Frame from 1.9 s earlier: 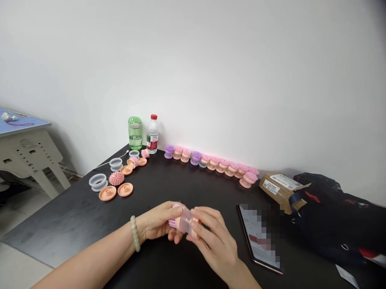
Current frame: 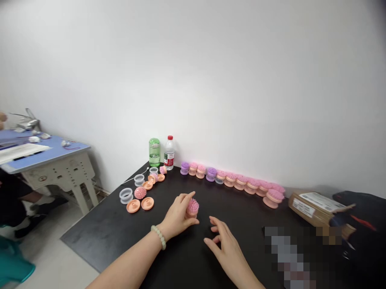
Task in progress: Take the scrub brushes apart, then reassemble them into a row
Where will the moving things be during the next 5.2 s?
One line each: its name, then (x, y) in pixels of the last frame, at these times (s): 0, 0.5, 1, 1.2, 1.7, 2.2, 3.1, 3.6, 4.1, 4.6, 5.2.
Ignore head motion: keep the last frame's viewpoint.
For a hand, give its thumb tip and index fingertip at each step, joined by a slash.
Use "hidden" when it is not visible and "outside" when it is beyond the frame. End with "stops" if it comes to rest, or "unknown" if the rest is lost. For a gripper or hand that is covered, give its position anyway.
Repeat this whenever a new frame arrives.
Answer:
assembled pink scrub brush: (192, 210) (191, 210) (191, 210) (190, 206) (226, 199) (259, 192) stops
pink bristle brush head: (140, 193) (140, 193) (140, 193) (140, 193) (140, 193) (140, 193) (141, 192) (174, 187) (222, 221) (221, 229) (214, 249)
clear plastic brush body: (126, 195) (126, 195) (126, 195) (126, 195) (126, 195) (126, 195) (149, 197) (166, 198) (206, 228) (207, 226) (204, 236)
left hand: (195, 220)/(196, 194) (161, 199)/(158, 194) (171, 197)/(172, 190) (175, 193)/(173, 186) (177, 196)/(177, 189) (177, 201)/(180, 194) (139, 193)/(137, 187) (179, 193)/(176, 183) (209, 204)/(214, 214) (208, 204)/(210, 223) (207, 205)/(209, 232)
right hand: (209, 237)/(208, 218) (208, 238)/(206, 221) (202, 234)/(204, 212) (196, 208)/(199, 200) unknown

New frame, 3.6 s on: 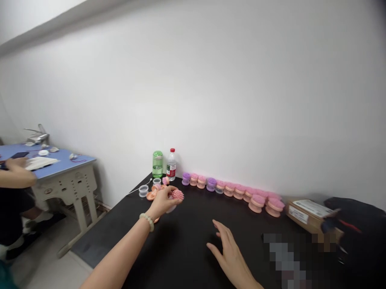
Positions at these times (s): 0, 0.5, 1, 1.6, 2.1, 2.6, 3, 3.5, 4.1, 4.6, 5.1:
pink bristle brush head: (177, 196) (223, 227) (222, 232) (216, 248) (226, 235) (232, 234) (232, 232) (229, 229) (220, 235) (220, 238) (220, 240)
clear plastic brush body: (170, 206) (209, 234) (209, 230) (207, 239) (216, 234) (219, 231) (219, 230) (217, 231) (211, 239) (213, 245) (215, 250)
left hand: (182, 202)/(179, 192) (210, 211)/(215, 221) (209, 209)/(212, 228) (208, 210)/(212, 237) (216, 227)/(219, 234) (218, 221)/(216, 230) (216, 221)/(219, 224) (222, 243)/(219, 230) (224, 259)/(216, 230) (156, 186)/(154, 181) (153, 194)/(151, 194)
right hand: (213, 240)/(212, 222) (221, 231)/(222, 222) (221, 237)/(227, 230) (223, 253)/(211, 240) (218, 233)/(219, 233) (228, 234)/(227, 225) (226, 234)/(229, 222) (224, 234)/(227, 223) (220, 240)/(221, 227) unknown

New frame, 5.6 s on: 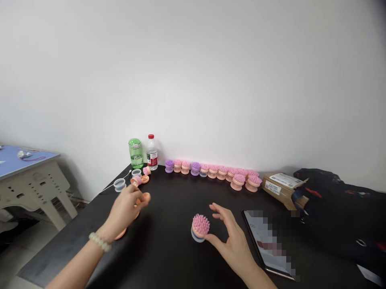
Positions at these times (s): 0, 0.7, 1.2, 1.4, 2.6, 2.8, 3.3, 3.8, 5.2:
pink bristle brush head: (200, 225) (201, 223) (191, 209) (191, 213) (196, 219) (193, 216) (193, 217) (190, 214) (192, 217)
clear plastic brush body: (197, 236) (200, 225) (203, 217) (202, 219) (208, 225) (204, 221) stops
small peach brush lid: (144, 198) (232, 210) (214, 221) (212, 223) (214, 231) (211, 224) stops
left hand: (147, 200)/(144, 207) (208, 243)/(202, 204) (199, 218)/(198, 208) (200, 221)/(200, 213) (215, 237)/(204, 220) (210, 230)/(198, 213) (211, 233)/(198, 213) (204, 218)/(201, 218) (210, 228)/(198, 214)
right hand: (205, 230)/(211, 206) (231, 209)/(230, 201) (212, 230)/(213, 208) (208, 234)/(210, 211) (208, 224)/(210, 235) (211, 227)/(209, 208) (205, 225)/(202, 217) (209, 231)/(206, 213) (207, 227)/(205, 208)

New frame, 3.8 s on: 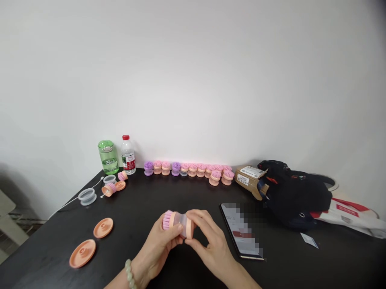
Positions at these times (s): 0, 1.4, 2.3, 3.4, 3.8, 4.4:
pink bristle brush head: (169, 221) (171, 223) (173, 224) (174, 226) (176, 226) (177, 222)
clear plastic brush body: (180, 224) (183, 224) (185, 224) (185, 229) (189, 229) (187, 224)
left hand: (184, 222)/(181, 222) (190, 232)/(178, 218) (191, 233)/(179, 218) (188, 228)/(182, 229) (191, 240)/(185, 221) (186, 226)/(185, 212)
right hand: (189, 234)/(185, 216) (187, 230)/(185, 210) (185, 225)/(180, 215) (182, 241)/(189, 227) (187, 232)/(186, 234) (185, 240)/(185, 213)

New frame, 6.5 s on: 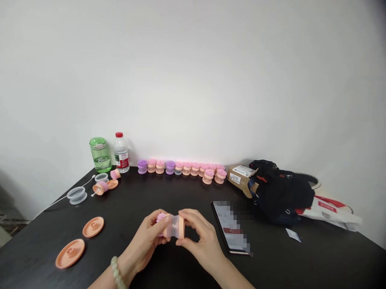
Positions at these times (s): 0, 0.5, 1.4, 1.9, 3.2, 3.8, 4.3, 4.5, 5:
pink bristle brush head: (162, 224) (164, 228) (170, 228) (165, 222) (169, 226) (167, 224) (166, 223) (164, 227) (163, 235)
clear plastic brush body: (173, 226) (174, 231) (183, 228) (176, 222) (182, 224) (180, 225) (178, 227) (176, 228) (174, 233)
small peach brush lid: (182, 227) (183, 231) (189, 228) (183, 221) (187, 222) (186, 223) (186, 228) (184, 229) (182, 234)
left hand: (173, 215)/(173, 225) (176, 218)/(171, 230) (180, 237)/(176, 219) (177, 222)/(174, 218) (176, 230)/(179, 222) (181, 237)/(176, 216) (180, 227)/(175, 222) (175, 216)/(174, 229) (174, 215)/(177, 237)
right hand: (175, 241)/(178, 217) (175, 241)/(179, 225) (186, 212)/(180, 230) (178, 232)/(178, 213) (184, 219)/(178, 214) (182, 224)/(179, 216) (180, 234)/(181, 220) (183, 233)/(180, 222) (182, 240)/(177, 228)

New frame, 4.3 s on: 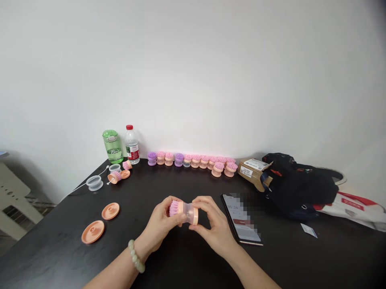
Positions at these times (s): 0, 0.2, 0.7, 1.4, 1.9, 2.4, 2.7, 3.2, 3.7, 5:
pink bristle brush head: (176, 210) (174, 213) (174, 220) (176, 211) (179, 215) (177, 215) (177, 215) (175, 211) stops
left hand: (190, 213)/(185, 209) (185, 203)/(184, 215) (184, 202)/(187, 222) (189, 223)/(182, 204) (188, 225)/(184, 209) (185, 223)/(183, 208) (187, 220)/(184, 208) (191, 220)/(183, 202) (187, 215)/(184, 205) (184, 201)/(181, 213)
right hand: (190, 221)/(191, 207) (193, 220)/(190, 209) (192, 226)/(188, 214) (191, 217)/(188, 197) (191, 215)/(186, 200) (192, 216)/(187, 201) (192, 210)/(185, 200) (191, 216)/(187, 201) (190, 213)/(185, 203) (189, 225)/(189, 202)

